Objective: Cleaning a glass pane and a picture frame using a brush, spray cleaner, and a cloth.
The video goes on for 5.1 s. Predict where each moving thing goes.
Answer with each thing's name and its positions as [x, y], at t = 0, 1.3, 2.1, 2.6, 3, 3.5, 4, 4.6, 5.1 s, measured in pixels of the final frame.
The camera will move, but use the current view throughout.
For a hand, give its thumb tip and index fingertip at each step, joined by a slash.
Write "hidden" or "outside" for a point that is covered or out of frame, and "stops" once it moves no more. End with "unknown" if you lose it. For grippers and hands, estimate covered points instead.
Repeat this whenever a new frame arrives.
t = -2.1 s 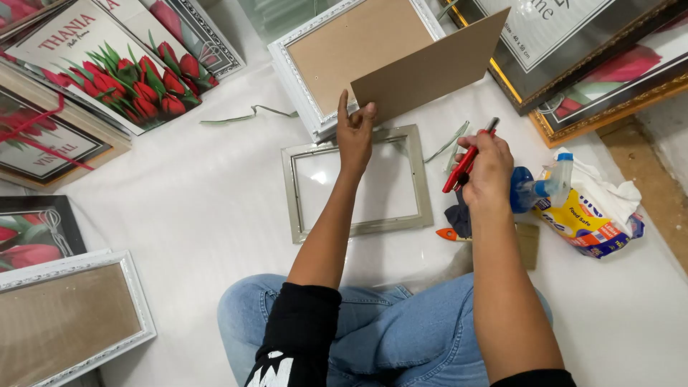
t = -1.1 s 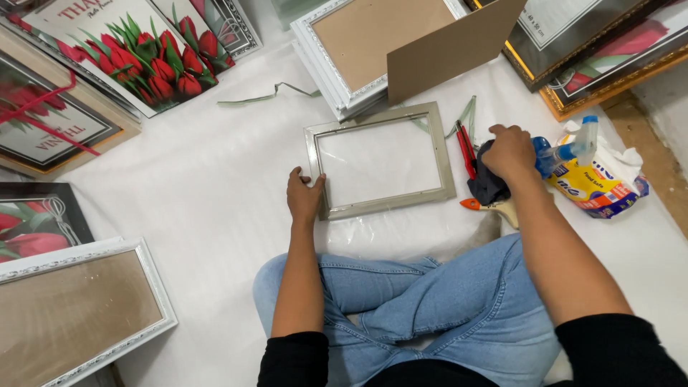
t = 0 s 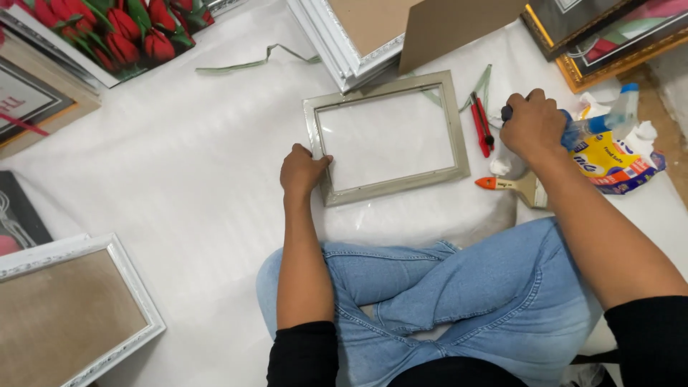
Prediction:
dark cloth: [512, 112] [438, 155] stops
orange-tipped paintbrush: [522, 188] [357, 159] [392, 160] [430, 152] [418, 164] [460, 115] [450, 108] [340, 123] [346, 153]
left hand: [330, 160]/[309, 159] [319, 178]/[308, 171] [329, 172]/[313, 176] [330, 172]/[311, 174] [332, 174]/[309, 173] [329, 173]/[311, 173] [328, 172]/[313, 166] [314, 158]/[313, 159] [315, 163]/[313, 163]
right hand: [514, 122]/[513, 106] [373, 151]/[368, 142] [397, 149]/[398, 143] [433, 140]/[437, 132] [435, 160]/[426, 151] [471, 89]/[478, 100] [453, 90]/[463, 94] [350, 126]/[349, 118] [360, 135]/[363, 140]

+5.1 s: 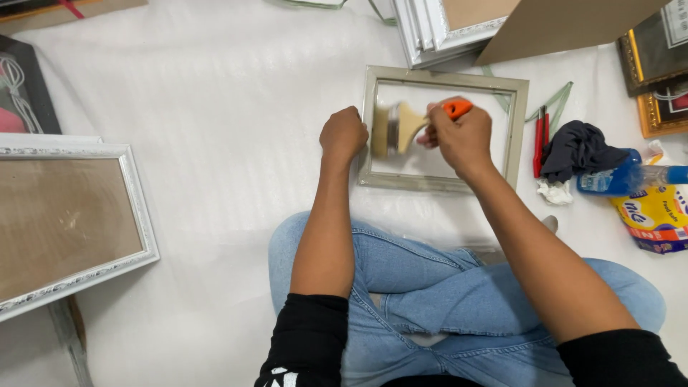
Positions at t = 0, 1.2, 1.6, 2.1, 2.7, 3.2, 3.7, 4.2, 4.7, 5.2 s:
orange-tipped paintbrush: [410, 124] [550, 122] [455, 84] [426, 154] [547, 139] [432, 69] [562, 153] [594, 190] [583, 187] [593, 184]
left hand: [361, 127]/[357, 125] [371, 132]/[358, 122] [371, 133]/[358, 121] [364, 130]/[356, 117] [370, 134]/[356, 114] [372, 131]/[359, 116] [371, 126]/[356, 116] [373, 123]/[354, 112] [375, 121]/[353, 111] [373, 126]/[348, 129]
right hand: [432, 108]/[432, 114] [567, 103]/[571, 112] [469, 76]/[471, 79] [440, 131]/[437, 138] [567, 120]/[569, 129] [413, 73]/[424, 73] [556, 104]/[551, 112] [513, 161]/[521, 155] [524, 150]/[540, 132] [524, 158]/[540, 155]

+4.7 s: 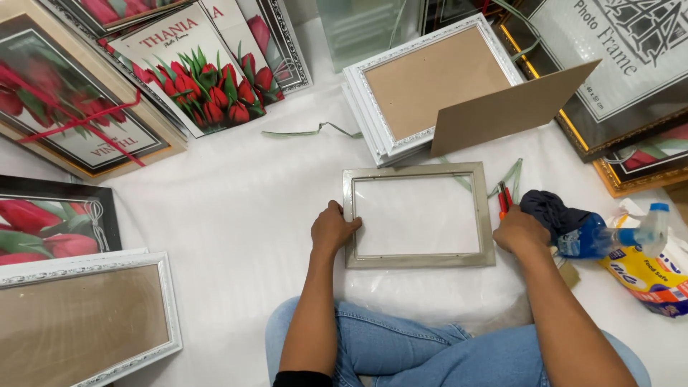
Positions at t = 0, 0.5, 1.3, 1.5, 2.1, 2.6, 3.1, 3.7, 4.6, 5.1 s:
orange-tipped paintbrush: [555, 261] [543, 257] [543, 249] stops
clear glass pane: [360, 27] [360, 27] [360, 27] [360, 27] [361, 4] [375, 13] [371, 7] [441, 167] [426, 203] [437, 197]
left hand: [358, 222]/[341, 216] [357, 226]/[339, 230] outside outside outside outside outside [337, 130]/[339, 140] [374, 193]/[385, 197] [363, 179]/[378, 182]
right hand: [505, 230]/[518, 213] [497, 240]/[516, 234] [400, 230]/[401, 215] [394, 249]/[394, 238] [397, 237]/[398, 231] [394, 105]/[390, 97] [400, 9]/[396, 13] [533, 160]/[518, 155] [486, 194]/[482, 197] [545, 168]/[550, 167]

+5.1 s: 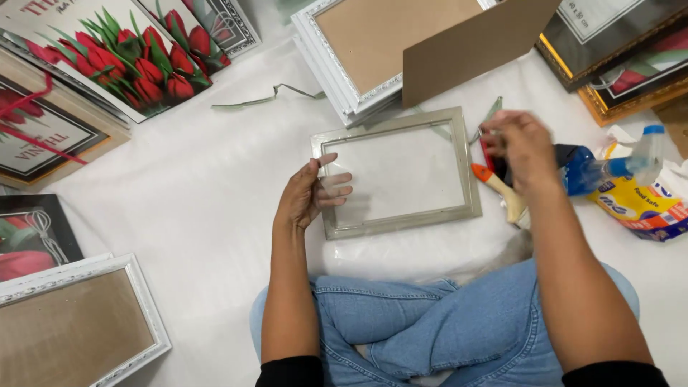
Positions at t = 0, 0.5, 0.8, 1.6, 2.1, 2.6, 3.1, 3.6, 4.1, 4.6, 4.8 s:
dark cloth: [561, 161] [518, 142] [475, 142] [416, 161] [457, 150] [508, 137] [513, 129] stops
grey-beige picture frame: [396, 173] [396, 173] [396, 173] [396, 173] [396, 173] [396, 173] [396, 173] [396, 173] [396, 173] [384, 170] [368, 179]
clear glass pane: [400, 161] [381, 159] [382, 159] [394, 174] [411, 175] [416, 152] [415, 149] [417, 145] [417, 145] [417, 148] [414, 152]
left hand: [311, 158]/[331, 157] [293, 166]/[324, 158] [295, 170]/[329, 160] [310, 173]/[347, 167] [327, 171]/[363, 170] [320, 180]/[359, 169] [405, 269]/[395, 242] [395, 201]/[389, 204] [318, 205]/[292, 186] [315, 186]/[308, 198] [298, 187]/[289, 199]
right hand: [494, 119]/[501, 117] [527, 143]/[529, 130] [496, 140]/[485, 119] [397, 176]/[401, 149] [430, 156]/[456, 133] [498, 112]/[499, 114] [496, 108]/[513, 111] [504, 103]/[520, 106] stops

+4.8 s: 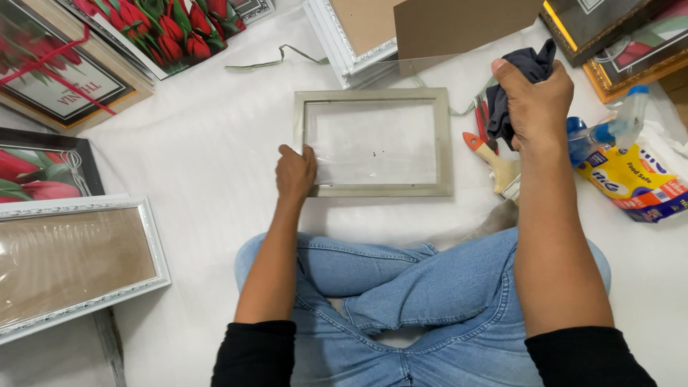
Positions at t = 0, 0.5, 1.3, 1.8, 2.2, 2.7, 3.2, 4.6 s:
dark cloth: [516, 86] [509, 87] [476, 99] [390, 116] [374, 134] [442, 99] [424, 109] [365, 110]
grey-beige picture frame: [372, 143] [276, 154] [250, 146] stops
clear glass pane: [419, 118] [418, 124] [401, 136] [392, 139] [401, 136] [391, 125] [393, 122] [410, 138]
left hand: [305, 147]/[296, 159] [218, 180]/[217, 192] [319, 121]/[360, 125] [313, 123]/[348, 125] [323, 125]/[356, 125] [304, 121]/[344, 120] [304, 122]/[346, 120] [342, 132]/[375, 151]
right hand: [502, 63]/[519, 67] [496, 65]/[514, 69] [461, 83]/[488, 72] [351, 158]/[343, 128] [372, 146]/[378, 108] [428, 115]/[453, 81] [413, 121]/[428, 95] [351, 135]/[351, 100]

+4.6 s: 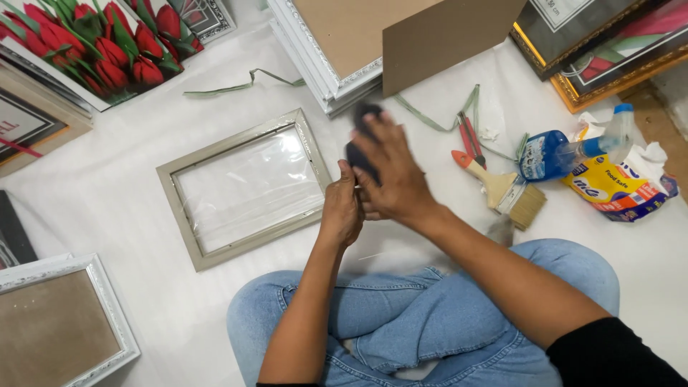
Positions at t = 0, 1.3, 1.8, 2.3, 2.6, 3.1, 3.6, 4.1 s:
dark cloth: [365, 142] [379, 143] [434, 129] [436, 129] [358, 169] [367, 157] [384, 136] [431, 139]
clear glass pane: [409, 167] [407, 169] [375, 154] [376, 153] [394, 175] [404, 175] [409, 174] [400, 162]
left hand: [340, 164]/[372, 179] [329, 153]/[371, 162] [277, 156]/[325, 147] [278, 154]/[326, 146] [317, 163]/[352, 159] [331, 164]/[367, 175] [330, 155]/[374, 166] [308, 155]/[360, 152]
right hand: [352, 168]/[351, 133] [367, 157]/[367, 126] [424, 134]/[437, 103] [426, 134]/[440, 104] [352, 195]/[344, 162] [354, 187]/[350, 160] [364, 154]/[366, 126] [413, 158]/[419, 129]

